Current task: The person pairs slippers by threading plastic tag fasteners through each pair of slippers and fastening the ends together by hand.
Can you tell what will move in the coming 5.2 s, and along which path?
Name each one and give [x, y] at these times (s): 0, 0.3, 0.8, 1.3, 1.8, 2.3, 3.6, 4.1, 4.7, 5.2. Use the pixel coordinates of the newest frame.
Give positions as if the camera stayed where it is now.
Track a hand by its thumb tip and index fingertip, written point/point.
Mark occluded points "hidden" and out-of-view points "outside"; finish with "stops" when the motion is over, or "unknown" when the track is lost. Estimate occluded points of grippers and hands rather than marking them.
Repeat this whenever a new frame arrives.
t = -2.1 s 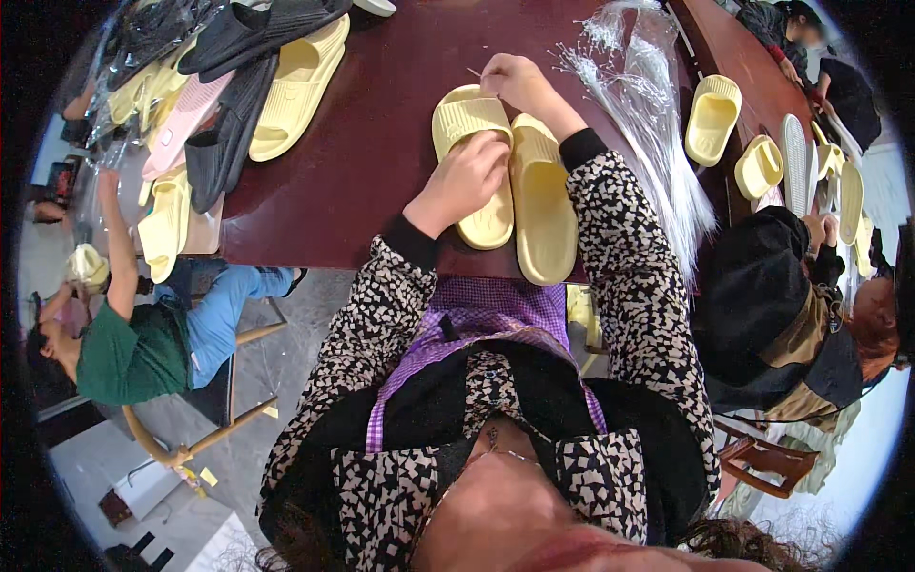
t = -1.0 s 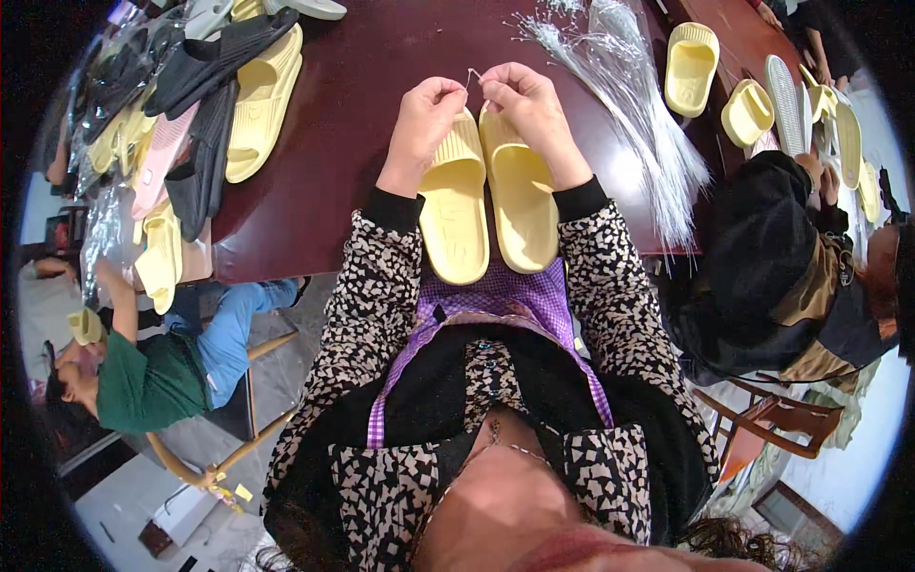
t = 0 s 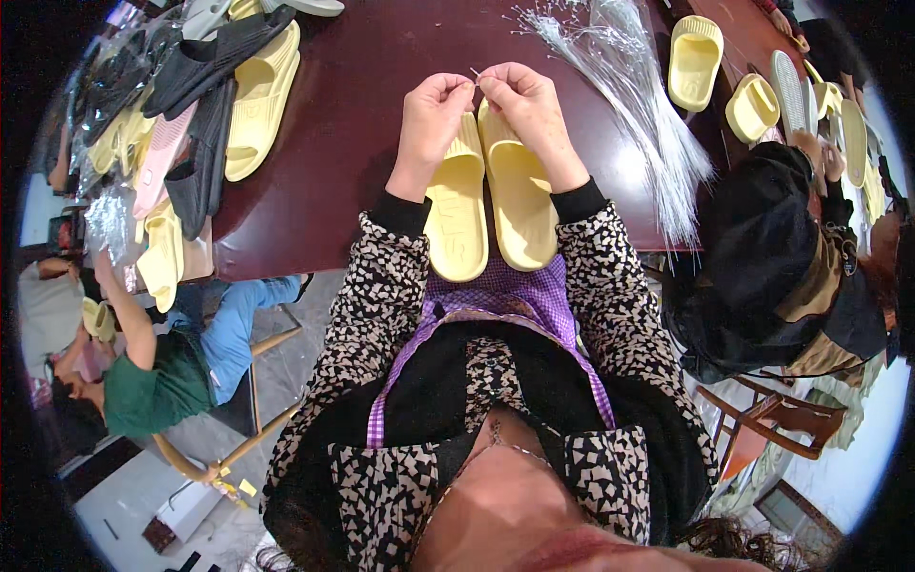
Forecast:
yellow slide slipper: [456, 193] [456, 193] [456, 193] [456, 193] [456, 193] [456, 193] [772, 91] hidden hidden hidden
yellow slide slipper: [520, 186] [520, 186] [520, 186] [520, 186] [520, 186] [520, 186] [819, 109] hidden hidden hidden
thin plastic tag fastener: [476, 79] [473, 81] [469, 87] [471, 89] [470, 98] [453, 83] hidden hidden hidden hidden
bundle of plastic tag fasteners: [640, 112] [640, 112] [640, 112] [640, 112] [640, 112] [640, 112] [640, 112] [640, 95] [629, 78] [644, 137]
left hand: [470, 85]/[474, 87] [460, 86]/[466, 87] [454, 83]/[462, 85] [461, 88]/[464, 88] [464, 99]/[468, 99] [427, 88]/[433, 85] [427, 88]/[431, 84] [421, 93]/[424, 89] [432, 104]/[435, 99] [507, 109]/[505, 99]
right hand: [482, 81]/[478, 81] [482, 85]/[478, 86] [478, 91]/[478, 93] [480, 91]/[479, 92] [481, 100]/[478, 98] [533, 140]/[533, 133] [781, 51]/[791, 47] [577, 40]/[579, 34] [536, 28]/[537, 25] [533, 97]/[530, 97]

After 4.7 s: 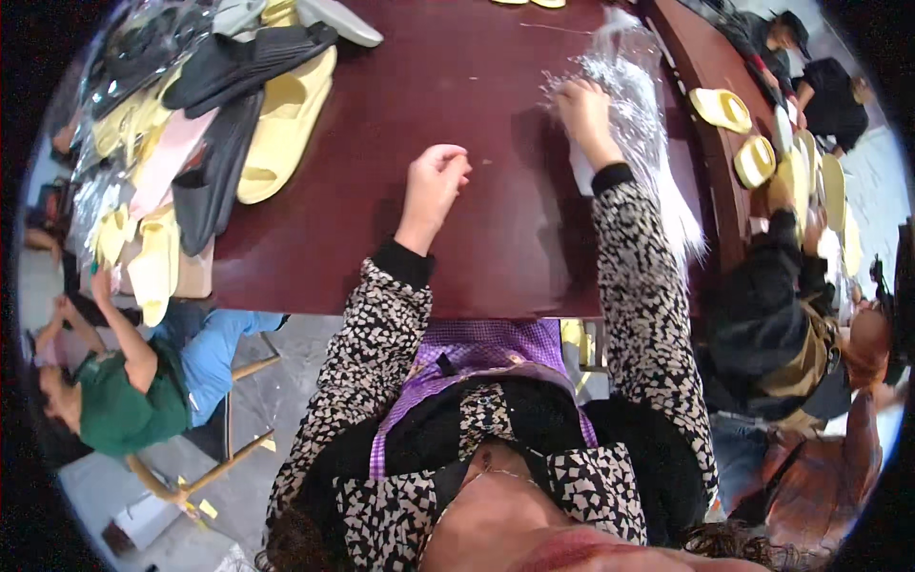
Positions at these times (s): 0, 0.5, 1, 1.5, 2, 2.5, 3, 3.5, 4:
bundle of plastic tag fasteners: [638, 150] [645, 199] [635, 211] [658, 179] [654, 184] [642, 170] stops
thin plastic tag fastener: hidden hidden [520, 143] [533, 119] [495, 115] [482, 151] [467, 191] [494, 179] [499, 168]
left hand: [459, 156]/[461, 151] [527, 169]/[527, 160] [512, 147]/[510, 141] [489, 108]/[485, 104] [360, 118]/[356, 122] [355, 188]/[353, 195] [431, 183]/[430, 182] unknown
right hand: [558, 95]/[560, 92] [552, 162]/[549, 161] [533, 156]/[528, 154] [589, 133]/[588, 130] [598, 128]/[595, 124] [549, 128]/[543, 111] [508, 207]/[497, 196] [529, 184]/[522, 175] [526, 180]/[518, 172]

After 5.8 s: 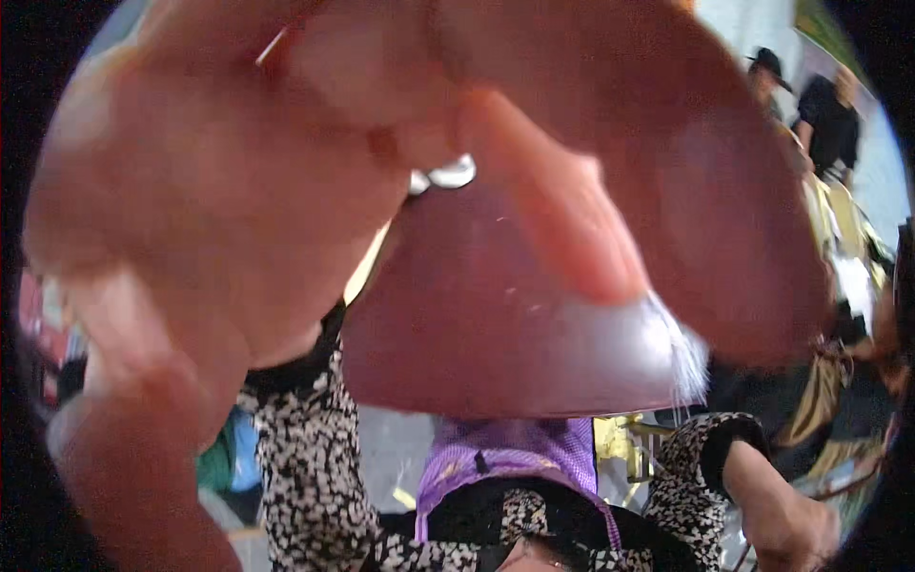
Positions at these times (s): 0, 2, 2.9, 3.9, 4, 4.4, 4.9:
black slide slipper: hidden [329, 237] [388, 349] [467, 372] [462, 317] stops
black slide slipper: hidden [430, 208] [549, 304] [543, 357] [531, 328] stops
left hand: [130, 245]/outside [316, 255]/[315, 247] [342, 343]/[349, 336] [466, 283]/[470, 282] [464, 282]/[465, 279] [489, 292]/[485, 281] [531, 280]/[536, 275]

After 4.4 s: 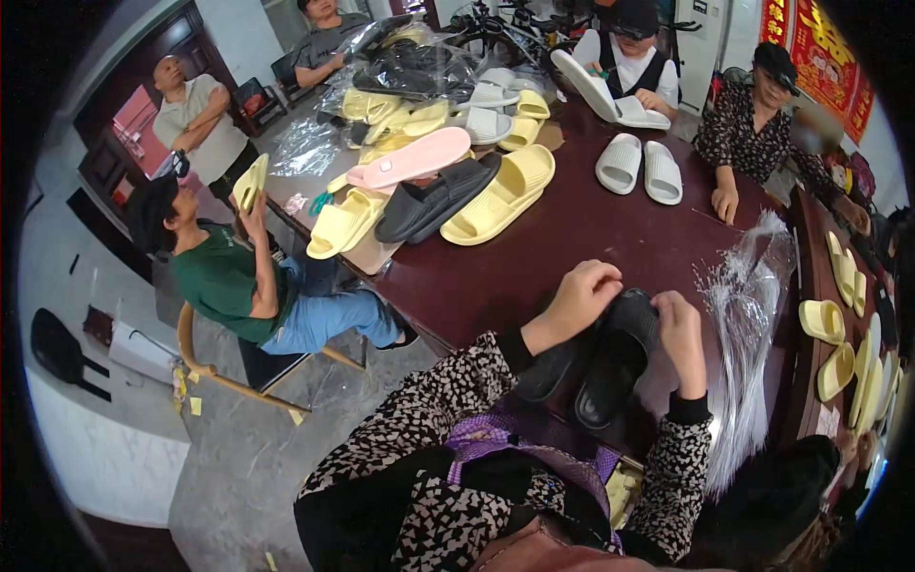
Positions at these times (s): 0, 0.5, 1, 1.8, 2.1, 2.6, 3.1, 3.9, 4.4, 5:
thin plastic tag fastener: hidden [660, 295] [647, 312] [617, 347] [595, 380] [579, 379] [601, 332] [599, 323] [605, 315] [600, 315]
left hand: [613, 283]/[613, 273] [651, 290]/[657, 288] [623, 299]/[626, 297] [595, 347]/[602, 343] [567, 373]/[576, 370] [553, 390]/[555, 388] [582, 335]/[579, 332] [590, 323]/[581, 321] [588, 327]/[593, 315] [591, 324]/[592, 313]
right hand: [666, 298]/[660, 301] [665, 304]/[666, 297] [674, 330]/[675, 331] [636, 365]/[634, 354] [621, 387]/[620, 372] [597, 399]/[596, 388] [623, 338]/[621, 331] [657, 286]/[664, 295] [641, 249]/[641, 250] [580, 258]/[579, 260]

